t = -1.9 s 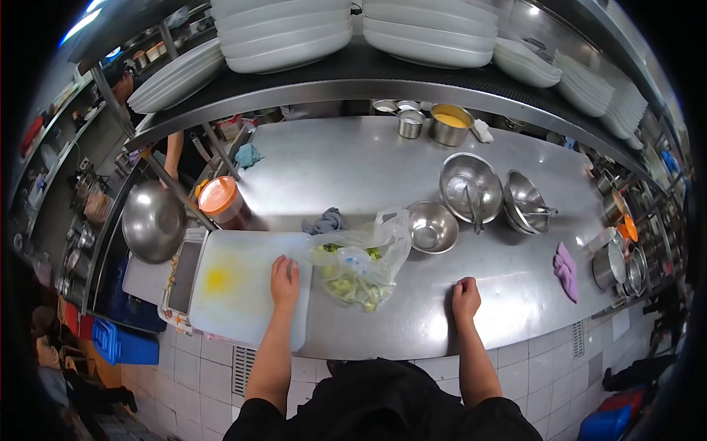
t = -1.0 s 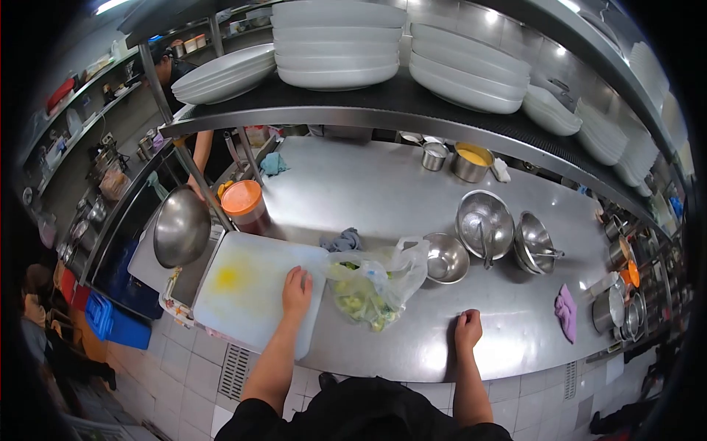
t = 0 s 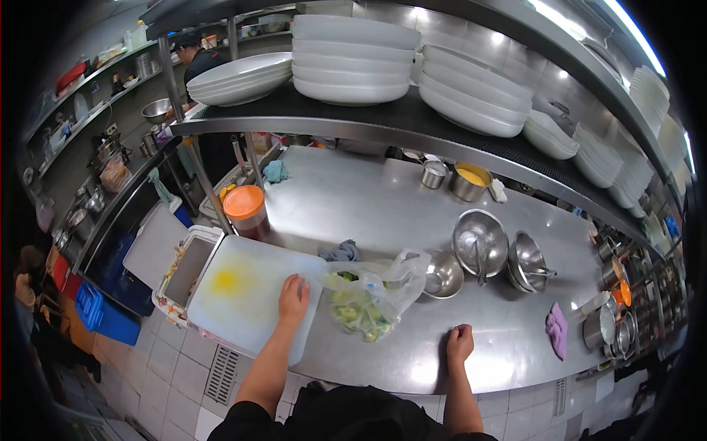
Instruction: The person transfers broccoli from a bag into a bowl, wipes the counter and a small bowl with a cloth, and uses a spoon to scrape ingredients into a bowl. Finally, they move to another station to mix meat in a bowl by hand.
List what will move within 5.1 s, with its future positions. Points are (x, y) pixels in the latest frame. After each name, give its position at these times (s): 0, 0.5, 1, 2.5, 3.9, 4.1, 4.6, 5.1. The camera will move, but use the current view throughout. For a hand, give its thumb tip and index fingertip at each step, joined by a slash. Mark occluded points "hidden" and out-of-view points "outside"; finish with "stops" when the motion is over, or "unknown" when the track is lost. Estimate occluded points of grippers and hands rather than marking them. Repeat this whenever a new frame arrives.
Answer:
clear plastic bag: (370, 294) (370, 294) (370, 294) (371, 297) (370, 319) stops
left hand: (306, 283)/(302, 278) (268, 191)/(275, 187) (287, 72)/(281, 88) (282, 87)/(284, 90) (355, 277)/(353, 275) (351, 262)/(350, 262) (346, 332)/(344, 324) (360, 315)/(352, 290)

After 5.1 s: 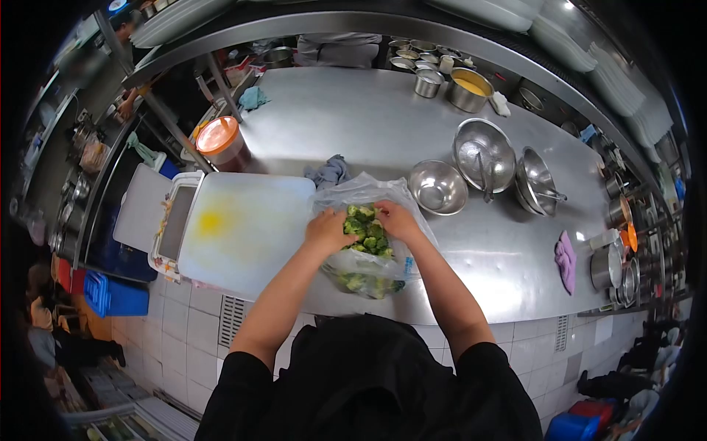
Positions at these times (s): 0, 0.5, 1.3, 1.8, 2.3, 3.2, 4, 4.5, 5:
clear plastic bag: (367, 237) (371, 243) (371, 243) (371, 243) (371, 243) (365, 247) (368, 252) stops
handful of broccoli florets: (363, 228) (369, 227) (366, 229) (386, 220) (458, 183) (437, 191) (437, 191) (437, 191) hidden
handful of broccoli florets: hidden hidden hidden hidden (364, 261) (364, 261) (348, 251) (368, 238) (438, 188)
left hand: (354, 238)/(343, 211) (358, 244)/(354, 207) (356, 238)/(363, 208) (370, 233)/(374, 203) (445, 187)/(449, 165) (329, 276)/(327, 268) (340, 266)/(344, 227) (358, 251)/(363, 203) (430, 193)/(438, 171)
right hand: (369, 217)/(375, 201) (372, 224)/(372, 205) (373, 241)/(374, 209) (383, 236)/(387, 199) (453, 193)/(461, 165) (376, 291)/(371, 289) (363, 259)/(354, 229) (380, 248)/(370, 208) (446, 196)/(450, 168)

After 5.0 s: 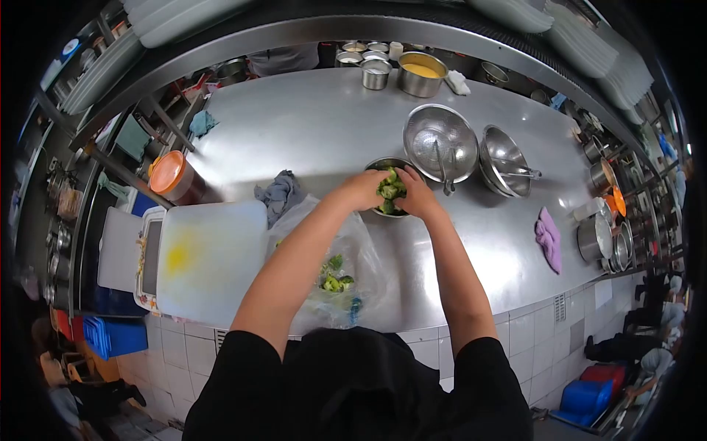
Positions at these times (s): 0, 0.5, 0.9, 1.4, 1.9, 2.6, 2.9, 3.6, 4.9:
handful of broccoli florets: (335, 278) (335, 278) (297, 261) (328, 273) (331, 284) (333, 301) (336, 299) (313, 291) (299, 255)
left hand: (380, 197)/(387, 171) (299, 262)/(300, 248) (286, 256)/(285, 240) (303, 264)/(307, 249) (311, 297)/(313, 284) (320, 319)/(322, 294) (325, 318)/(325, 298) (307, 297)/(304, 278) (309, 256)/(305, 240)
right hand: (400, 196)/(400, 165) (333, 262)/(324, 251) (310, 277)/(300, 265) (348, 275)/(346, 264) (352, 295)/(348, 278) (352, 311)/(350, 285) (351, 306)/(347, 282) (328, 290)/(314, 276) (415, 185)/(418, 164)

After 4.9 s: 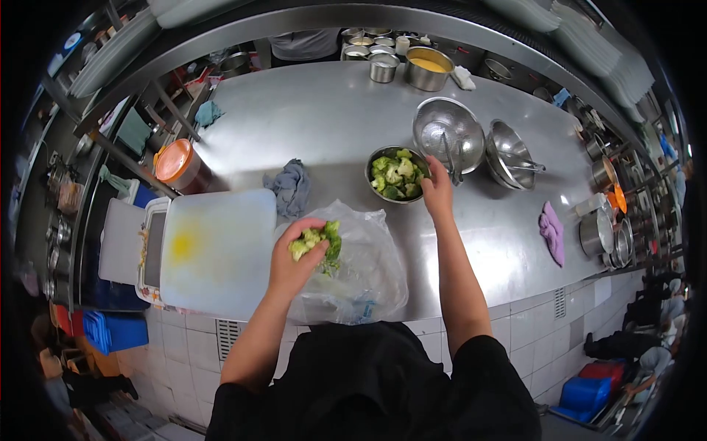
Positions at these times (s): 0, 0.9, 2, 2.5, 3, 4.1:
clear plastic bag: (348, 265) (348, 265) (348, 265) (337, 275) (341, 274) (322, 268)
small steel bowl: (398, 175) (406, 190) stops
handful of broccoli florets: (314, 240) (403, 161) (406, 191) stops
left hand: (324, 241)/(321, 224) (408, 161)/(403, 139) (349, 257)/(346, 250) (322, 327)/(328, 324) (316, 314)/(318, 308) (324, 277)/(313, 261)
right hand: (425, 175)/(428, 154) (457, 240)/(457, 226) (391, 256)/(385, 247) (344, 304)/(337, 291) (361, 279)/(360, 267) (328, 306)/(325, 274)

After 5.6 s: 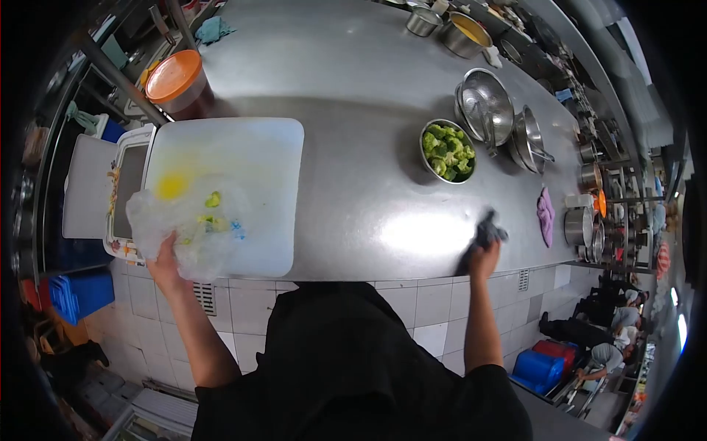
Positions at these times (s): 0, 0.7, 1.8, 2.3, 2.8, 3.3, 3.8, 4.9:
clear plastic bag: (193, 226) (174, 299) (121, 68) (148, 71) hidden hidden hidden hidden
small steel bowl: (447, 152) (447, 152) (447, 152) (447, 152) (447, 152) (447, 152) (447, 152) (404, 162)
gray-blue cloth: (484, 237) (351, 271) (243, 189) (241, 191) (328, 243) (487, 278) (418, 230) (463, 255)
left hand: (172, 231)/(161, 220) (159, 305)/(149, 295) (115, 78)/(110, 83) (124, 139)/(128, 139) (103, 184)/(109, 183) (202, 173)/(218, 196) (355, 151)/(353, 165) (363, 177)/(363, 179)
right hand: (482, 244)/(489, 232) (369, 273)/(361, 275) (260, 192)/(244, 180) (259, 198)/(244, 184) (341, 261)/(335, 237) (489, 282)/(490, 280) (416, 246)/(410, 237) (456, 273)/(455, 273)

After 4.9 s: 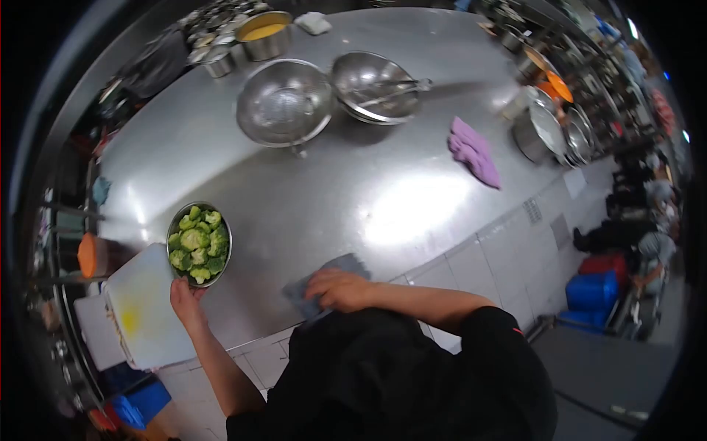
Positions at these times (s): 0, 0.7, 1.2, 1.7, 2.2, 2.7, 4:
small steel bowl: (199, 245) (342, 205) (425, 169) (434, 162) (434, 162) (434, 162) (462, 205)
gray-blue cloth: (324, 286) (451, 218) (562, 199) (458, 225) (374, 236) (206, 308) (359, 212)
left hand: (183, 274)/(188, 273) (307, 221)/(309, 226) (403, 193)/(404, 194) (372, 255)/(376, 249) (410, 226)/(390, 213) (205, 308)/(190, 305) (373, 211)/(355, 208)
right hand: (330, 305)/(328, 306) (465, 233)/(461, 229) (566, 199)/(567, 195) (474, 226)/(462, 223) (458, 236)/(445, 233) (470, 229)/(462, 227) (482, 195)/(483, 197)

